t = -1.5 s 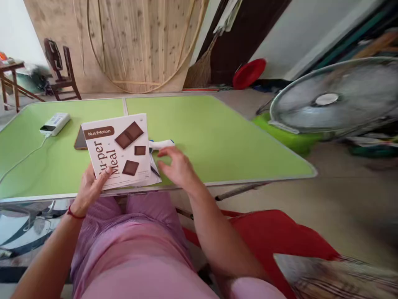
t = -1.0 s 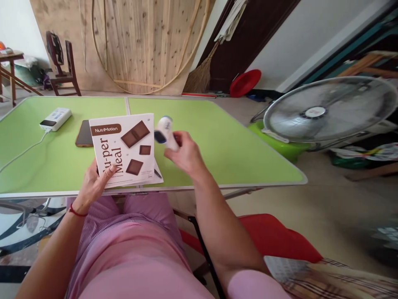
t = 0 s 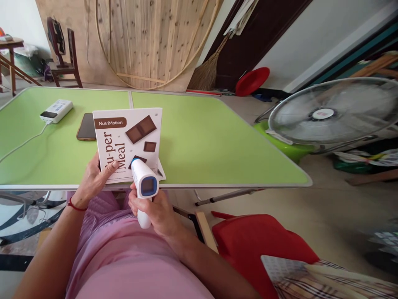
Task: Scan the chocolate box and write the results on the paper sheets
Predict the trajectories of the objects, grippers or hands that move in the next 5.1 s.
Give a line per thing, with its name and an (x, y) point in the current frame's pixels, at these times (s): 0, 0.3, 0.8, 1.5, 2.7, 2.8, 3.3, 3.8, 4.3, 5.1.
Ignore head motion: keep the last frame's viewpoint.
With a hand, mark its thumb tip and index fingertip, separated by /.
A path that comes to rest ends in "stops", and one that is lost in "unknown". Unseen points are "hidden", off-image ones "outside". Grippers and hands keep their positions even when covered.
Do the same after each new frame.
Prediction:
white chocolate box: (128, 145) (127, 144) (127, 144) (125, 144) (125, 145) (125, 145) (114, 108) (118, 116) (121, 123) (121, 123)
white and blue handheld infrared scanner: (144, 187) (144, 187) (144, 187) (147, 187) (164, 145) stops
black pen: (160, 173) (160, 173) (160, 173) (160, 173) (160, 173) (161, 162) (151, 158) (157, 161) (172, 171) (165, 173)
left hand: (120, 160)/(117, 155) (119, 161)/(117, 154) (119, 160)/(116, 154) (118, 160)/(116, 155) (118, 162)/(113, 152) (118, 161)/(112, 152) (111, 131)/(102, 116) unknown
right hand: (131, 200)/(133, 198) (129, 200)/(133, 200) (129, 201)/(134, 203) (132, 201)/(135, 197) (160, 152)/(155, 147) (154, 160)/(151, 159) (155, 168)/(154, 171) (162, 171)/(161, 172) (148, 165)/(148, 163) (146, 171)/(147, 174)

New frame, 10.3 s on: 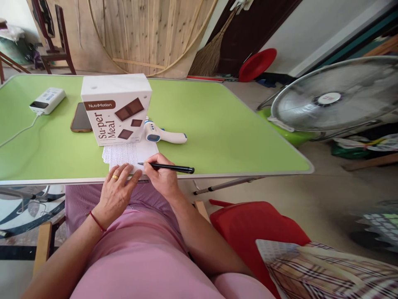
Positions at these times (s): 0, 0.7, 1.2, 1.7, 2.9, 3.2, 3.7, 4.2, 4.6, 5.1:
white chocolate box: (116, 111) (116, 111) (116, 111) (113, 111) (129, 137) stops
white and blue handheld infrared scanner: (163, 135) (163, 135) (163, 135) (163, 135) (172, 126) (156, 181) (142, 181) stops
black pen: (167, 167) (176, 166) (159, 156) (145, 152) (157, 163) stops
left hand: (132, 181)/(140, 171) (131, 181)/(140, 172) (119, 162)/(107, 146) (108, 131)/(98, 117) (114, 151)/(115, 144) (113, 150)/(113, 140) (115, 149)/(113, 137) (115, 150)/(113, 139) stops
right hand: (145, 163)/(146, 167) (154, 156)/(154, 155) (152, 155)/(150, 152) (141, 159)/(138, 150) (169, 141)/(170, 129) (142, 194)/(147, 183) (128, 193)/(131, 190) stops

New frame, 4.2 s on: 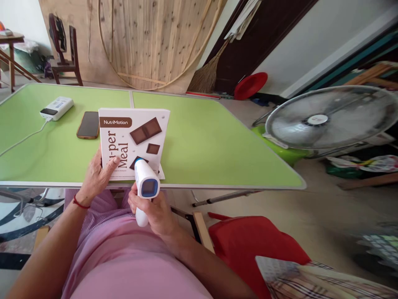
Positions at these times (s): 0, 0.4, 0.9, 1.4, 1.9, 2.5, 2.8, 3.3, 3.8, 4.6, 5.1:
white chocolate box: (132, 145) (132, 145) (131, 143) (132, 144) (131, 144) (116, 132) (115, 110) (121, 116) (128, 123) stops
white and blue handheld infrared scanner: (146, 186) (145, 187) (146, 187) (178, 144) (167, 144) stops
black pen: (159, 171) (159, 171) (159, 171) (159, 171) (159, 171) (151, 162) (147, 157) (158, 162) (181, 179) (169, 171) (167, 176)
left hand: (119, 156)/(117, 146) (118, 156)/(117, 147) (118, 157)/(115, 147) (118, 156)/(115, 148) (118, 156)/(114, 148) (107, 149)/(102, 137) (109, 134)/(102, 122) unknown
right hand: (129, 198)/(132, 199) (128, 198)/(131, 199) (127, 199)/(132, 197) (171, 151)/(169, 147) (165, 151)/(156, 143) (144, 162)/(143, 161) (149, 162)/(142, 153) (166, 173)/(153, 173) (165, 185)/(174, 175) (145, 168)/(148, 169) (145, 171)/(146, 175)

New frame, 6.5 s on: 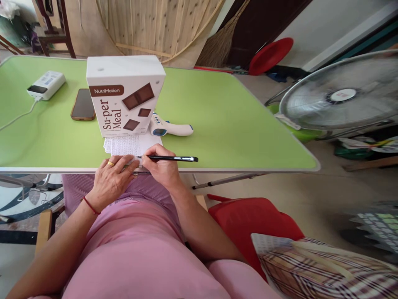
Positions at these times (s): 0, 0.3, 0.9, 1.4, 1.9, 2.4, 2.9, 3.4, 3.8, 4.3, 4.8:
black pen: (168, 158) (168, 158) (168, 159) (176, 159) (171, 160) (170, 160) (171, 160) (169, 160) (169, 160) (179, 157) (138, 146)
right hand: (144, 156)/(146, 160) (144, 156)/(146, 159) (145, 156)/(148, 159) (149, 155)/(151, 159) (147, 155)/(149, 160) (147, 156)/(149, 160) (147, 156)/(148, 160) (146, 156)/(148, 160) (145, 155)/(148, 159) (159, 147)/(154, 146) (148, 150)/(144, 145)

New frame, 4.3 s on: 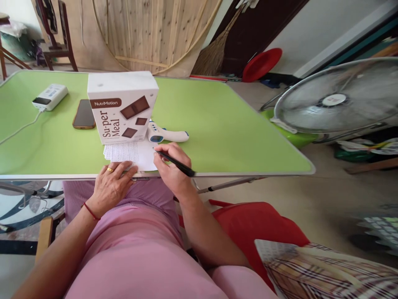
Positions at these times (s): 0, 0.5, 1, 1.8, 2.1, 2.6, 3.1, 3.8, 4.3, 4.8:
white chocolate box: (122, 110) (122, 113) (123, 116) (126, 117) (127, 119) (132, 120) (129, 121) stops
white and blue handheld infrared scanner: (166, 135) (166, 135) (166, 135) (164, 129) (160, 153) (147, 161) (145, 161) (146, 162) (148, 162) (168, 113)
black pen: (175, 163) (137, 152) (134, 157) (139, 157) hidden hidden hidden hidden hidden hidden
right hand: (157, 153)/(153, 152) (147, 156)/(143, 151) (146, 157)/(142, 158) (169, 142)/(168, 130) (147, 164)/(148, 156) (135, 169)/(135, 164) (134, 170)/(135, 168) (133, 169)/(134, 165) (136, 173)/(139, 169) (162, 128)/(168, 116)

